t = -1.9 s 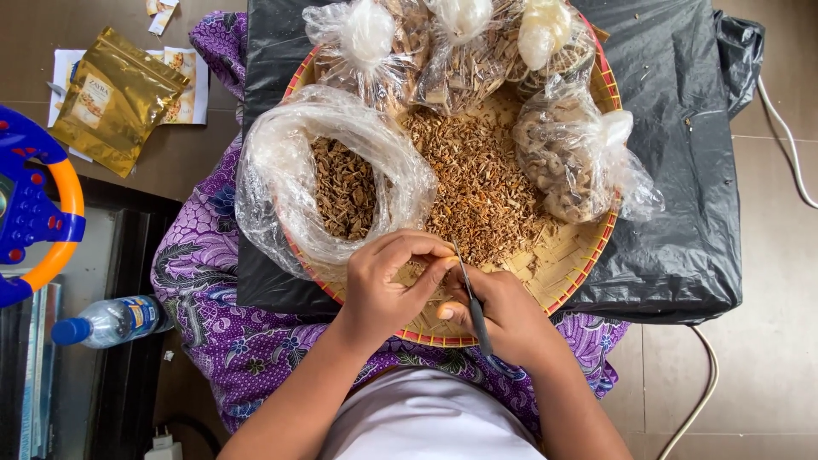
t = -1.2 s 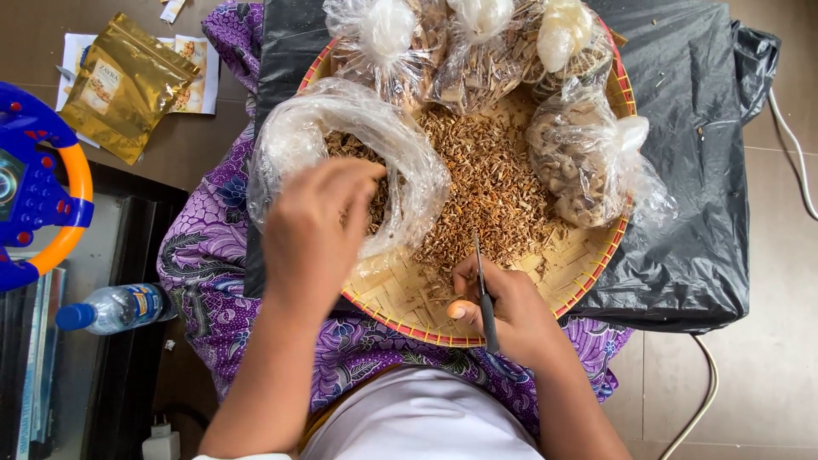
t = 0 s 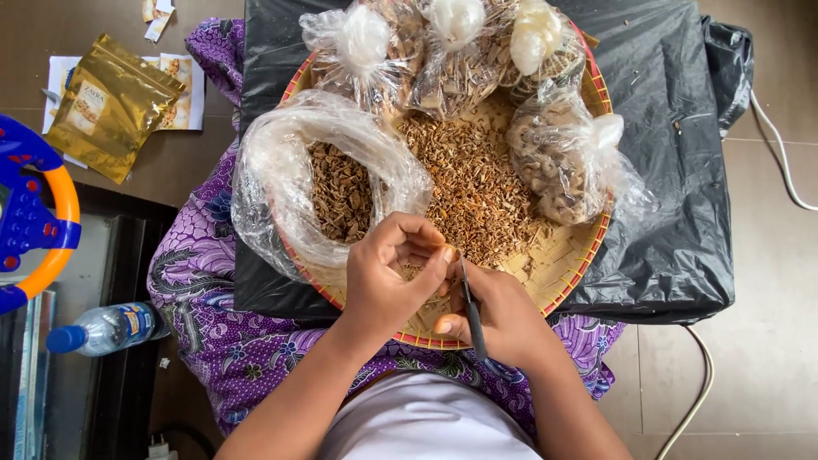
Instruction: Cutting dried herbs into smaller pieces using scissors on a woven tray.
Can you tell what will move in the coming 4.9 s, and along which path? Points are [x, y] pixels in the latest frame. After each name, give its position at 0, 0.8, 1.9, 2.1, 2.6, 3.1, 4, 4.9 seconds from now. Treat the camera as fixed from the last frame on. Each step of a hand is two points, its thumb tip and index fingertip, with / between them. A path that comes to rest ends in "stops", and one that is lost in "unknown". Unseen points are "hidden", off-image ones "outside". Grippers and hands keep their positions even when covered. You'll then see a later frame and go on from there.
black-handled scissors: [470, 304] [471, 293] [474, 292] [474, 292] [468, 300] [470, 299] [461, 276] [418, 247]
left hand: [447, 259]/[442, 248] [450, 253]/[444, 245] [461, 259]/[452, 228] [459, 261]/[452, 226] [446, 248]/[427, 208] [457, 255]/[436, 209] [368, 221]/[367, 206] [334, 222]/[350, 230]
right hand: [433, 329]/[452, 301] [438, 298]/[462, 303] [438, 300]/[462, 301] [438, 299]/[464, 300] [432, 325]/[451, 296] [435, 320]/[453, 298] [425, 288]/[449, 268] [404, 251]/[410, 226]

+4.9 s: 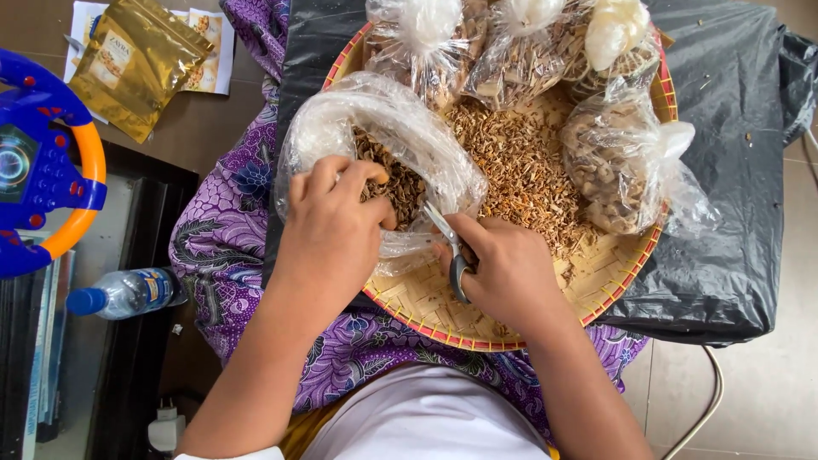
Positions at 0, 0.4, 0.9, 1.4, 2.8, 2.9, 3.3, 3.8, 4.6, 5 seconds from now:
black-handled scissors: [454, 248] [452, 254] [451, 253] [452, 253] [449, 252] [449, 252] [449, 252] [449, 254] [524, 300] [520, 300]
small dried herb piece: hidden hidden hidden hidden hidden hidden [375, 195] [380, 204] [516, 244] [514, 256]
left hand: [373, 216]/[388, 226] [358, 217]/[382, 183] [359, 217]/[366, 214] [353, 223]/[363, 218] [360, 208]/[361, 191] [359, 207]/[360, 189] [360, 199]/[364, 199] [371, 200]/[377, 200] [509, 248]/[518, 243] [512, 258]/[520, 258]
right hand: [440, 252]/[447, 226] [440, 253]/[445, 227] [438, 252]/[446, 231] [437, 253]/[445, 228] [436, 253]/[447, 227] [438, 254]/[445, 226] [440, 262]/[442, 235] [436, 263]/[442, 235] [488, 311]/[492, 292] [486, 309]/[495, 302]

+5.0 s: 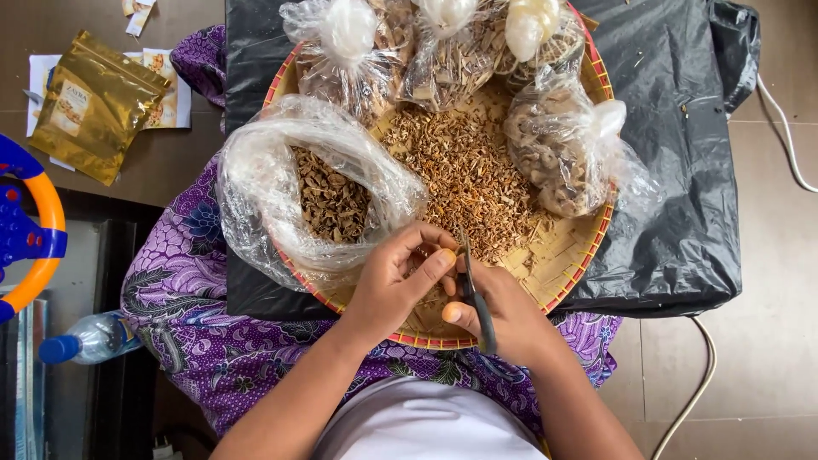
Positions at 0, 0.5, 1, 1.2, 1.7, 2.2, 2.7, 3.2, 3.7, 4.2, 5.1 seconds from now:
left hand: [453, 254]/[464, 253] [450, 252]/[460, 255] [443, 248]/[453, 251] [446, 248]/[454, 250] [444, 247]/[452, 247] [445, 245]/[447, 245] [444, 253]/[445, 254] [448, 256]/[450, 251] [445, 254]/[447, 251] stops
right hand: [439, 307]/[452, 298] [442, 315]/[457, 305] [438, 315]/[455, 308] [438, 318]/[454, 306] [440, 319]/[457, 310] [440, 303]/[458, 306] [434, 319]/[457, 309] [439, 304]/[459, 309] [437, 304]/[457, 307] [432, 317]/[463, 312] [432, 308]/[461, 314]

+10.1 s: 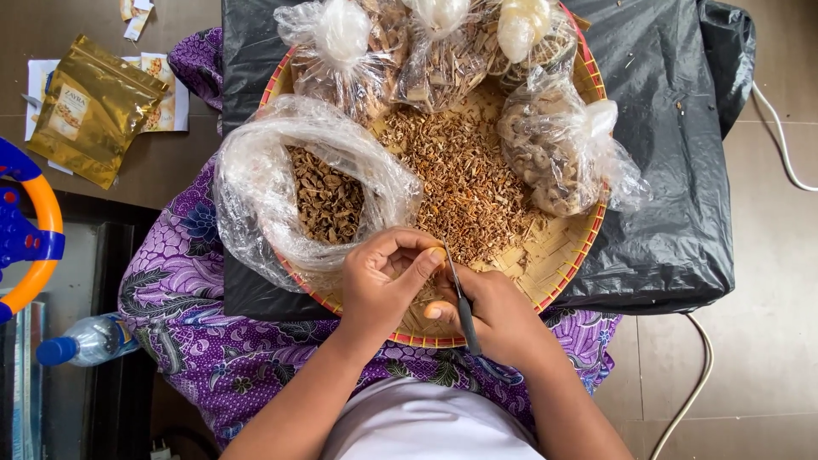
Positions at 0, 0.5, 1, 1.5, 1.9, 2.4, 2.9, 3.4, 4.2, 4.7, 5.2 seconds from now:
black-handled scissors: [460, 296] [467, 293] [467, 292] [449, 300] [414, 291] [412, 287] [452, 274] [485, 273] [488, 269] [422, 291] [410, 286]
small dried herb piece: hidden hidden hidden hidden hidden [335, 225] [379, 251] [427, 264] [435, 261] hidden hidden
left hand: [439, 254]/[438, 248] [437, 257]/[441, 237] [328, 225]/[334, 211] [345, 258]/[345, 237] [348, 260]/[348, 240] [326, 232]/[336, 222] [371, 250]/[373, 241] [419, 269]/[417, 245] [424, 263]/[424, 254] [339, 244]/[344, 232] [346, 240]/[344, 233]
right hand: [427, 309]/[453, 308] [431, 306]/[446, 301] [434, 305]/[438, 299] [411, 328]/[409, 263] [387, 308]/[399, 261] [384, 308]/[397, 263] [404, 281]/[404, 255] [438, 270]/[439, 260] [443, 271]/[445, 257] [388, 301]/[381, 254] [379, 295]/[385, 252]

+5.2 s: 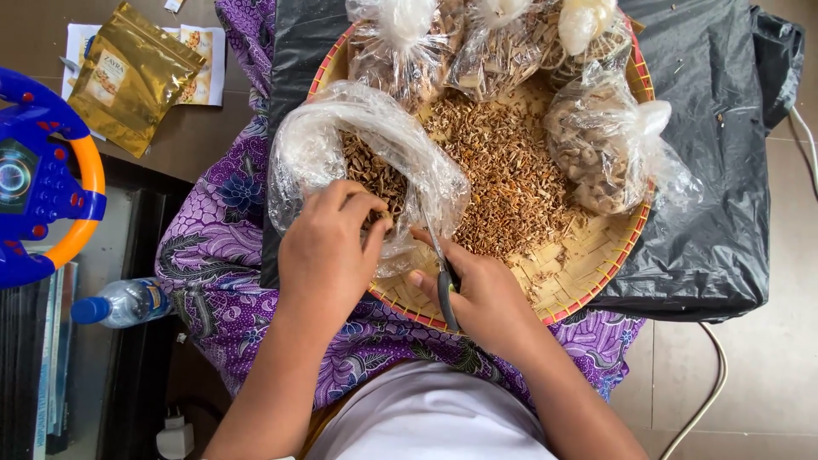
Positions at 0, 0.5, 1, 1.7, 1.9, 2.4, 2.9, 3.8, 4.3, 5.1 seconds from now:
black-handled scissors: [444, 273] [446, 274] [446, 271] [449, 270] [449, 271] [451, 274] [449, 276] [445, 275] [447, 278] [491, 267]
small dried herb piece: hidden hidden hidden hidden hidden hidden hidden [385, 209] [403, 221] [447, 250]
left hand: [381, 222]/[380, 215] [372, 205]/[369, 212] [379, 204]/[373, 210] [388, 217]/[386, 210] [382, 212]/[383, 210] [371, 197]/[368, 198] [356, 234]/[366, 210] [379, 215]/[381, 213] [390, 220]/[398, 218] [441, 253]/[448, 236]
right hand: [413, 280]/[419, 237] [413, 281]/[416, 237] [415, 280]/[417, 248] [416, 279]/[417, 255] [416, 279]/[417, 255] [418, 281]/[417, 256] [418, 281]/[415, 259] [414, 282]/[414, 260] [416, 283]/[415, 248] [452, 260]/[449, 254]

